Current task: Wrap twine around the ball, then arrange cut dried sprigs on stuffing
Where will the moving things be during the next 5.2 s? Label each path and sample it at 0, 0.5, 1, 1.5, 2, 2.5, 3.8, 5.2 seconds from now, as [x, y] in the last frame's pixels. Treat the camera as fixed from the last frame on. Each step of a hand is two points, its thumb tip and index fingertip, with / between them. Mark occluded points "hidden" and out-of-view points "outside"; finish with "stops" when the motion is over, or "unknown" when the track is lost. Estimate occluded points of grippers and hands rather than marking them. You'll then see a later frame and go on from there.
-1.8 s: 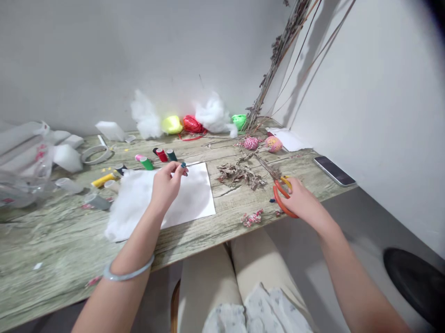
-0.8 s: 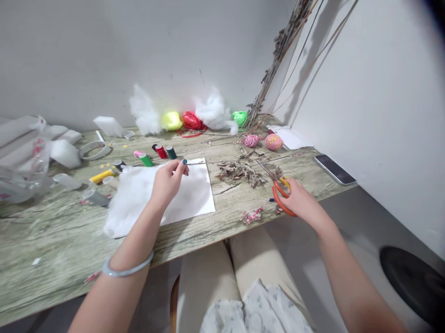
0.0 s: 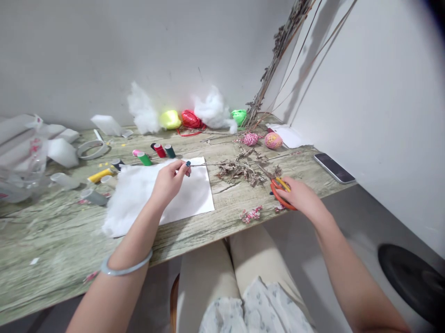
scissors with red and yellow handles: [275, 183] [277, 183] [276, 182] [284, 177] [285, 179] [285, 180] [282, 178] [283, 176]
left hand: [187, 165]/[189, 175] [187, 166]/[187, 176] [188, 167]/[188, 175] [186, 166]/[187, 175] [181, 163]/[184, 171] [182, 162]/[185, 168] [185, 165]/[189, 171] [177, 161]/[179, 173]
right hand: [277, 189]/[280, 189] [272, 189]/[281, 184] [270, 189]/[279, 185] [282, 181]/[285, 184] [281, 186]/[290, 178] [282, 188]/[291, 178] [281, 184]/[288, 180] [279, 182]/[289, 172]

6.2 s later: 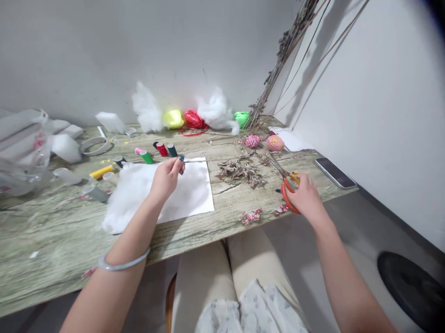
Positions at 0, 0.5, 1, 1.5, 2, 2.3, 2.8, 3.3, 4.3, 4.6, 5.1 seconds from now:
right hand: [282, 186]/[293, 177] [283, 189]/[292, 181] [284, 188]/[293, 181] [286, 186]/[295, 180] [282, 189]/[291, 182] [281, 192]/[290, 184] [286, 191]/[291, 189] [293, 177]/[282, 188] [278, 187]/[287, 177] [276, 186]/[288, 173] [272, 192]/[282, 179]

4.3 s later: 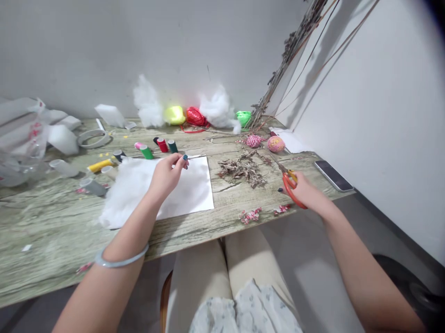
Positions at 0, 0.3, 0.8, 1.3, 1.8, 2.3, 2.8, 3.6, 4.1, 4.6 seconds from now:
scissors with red and yellow handles: [287, 177] [283, 175] [279, 181] [277, 183] [278, 181] [280, 181] [287, 179] stops
right hand: [278, 187]/[287, 178] [276, 187]/[289, 174] [272, 193]/[282, 180] [274, 191]/[280, 186] [277, 185]/[281, 182] [276, 186]/[281, 184] [283, 182]/[288, 181] [281, 187]/[284, 186] unknown

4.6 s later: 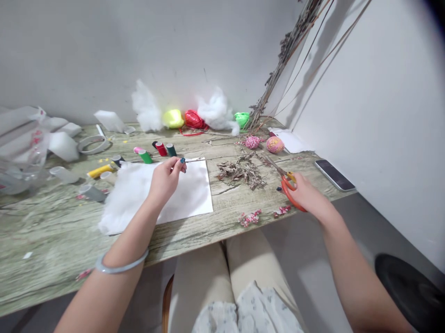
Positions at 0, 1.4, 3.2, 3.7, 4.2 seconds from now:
scissors with red and yellow handles: [286, 179] [283, 179] [328, 226] [277, 181] hidden
left hand: [181, 162]/[184, 170] [183, 162]/[186, 173] [190, 190]/[195, 185] [189, 218]/[196, 204] [196, 210]/[198, 212]
right hand: [281, 184]/[287, 182] [278, 185]/[286, 181] [327, 230]/[318, 219] [277, 187]/[282, 185] unknown

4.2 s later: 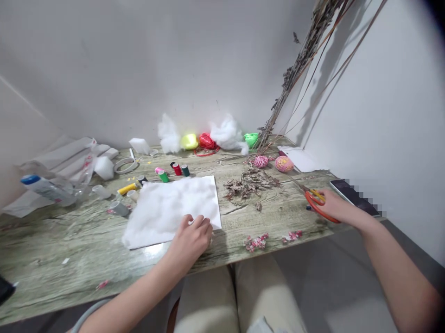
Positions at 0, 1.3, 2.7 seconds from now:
left hand: [205, 229]/[206, 231] [243, 177]/[241, 179] [205, 173]/[204, 178]

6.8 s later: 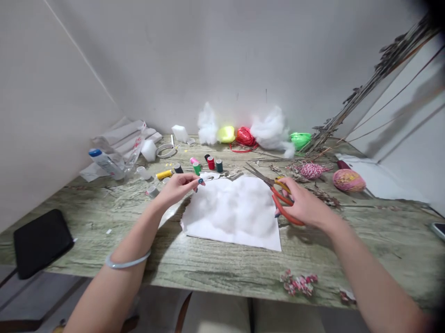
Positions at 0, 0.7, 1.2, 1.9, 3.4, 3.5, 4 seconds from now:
scissors with red and yellow handles: [277, 190] [274, 198] [271, 202] [276, 200] [274, 190] stops
leafy dried sprig: [222, 177] [223, 179] [220, 182] [220, 183] [222, 169] [208, 153] [210, 153]
left hand: [201, 181]/[201, 187] [199, 178]/[199, 183] [196, 176]/[198, 180] [196, 176]/[199, 179] [199, 175]/[199, 178] [192, 171]/[193, 175] [191, 170]/[192, 174]
right hand: [273, 205]/[275, 187] [272, 212]/[274, 201] [271, 219]/[271, 200] [279, 208]/[278, 198] [267, 198]/[278, 181] stops

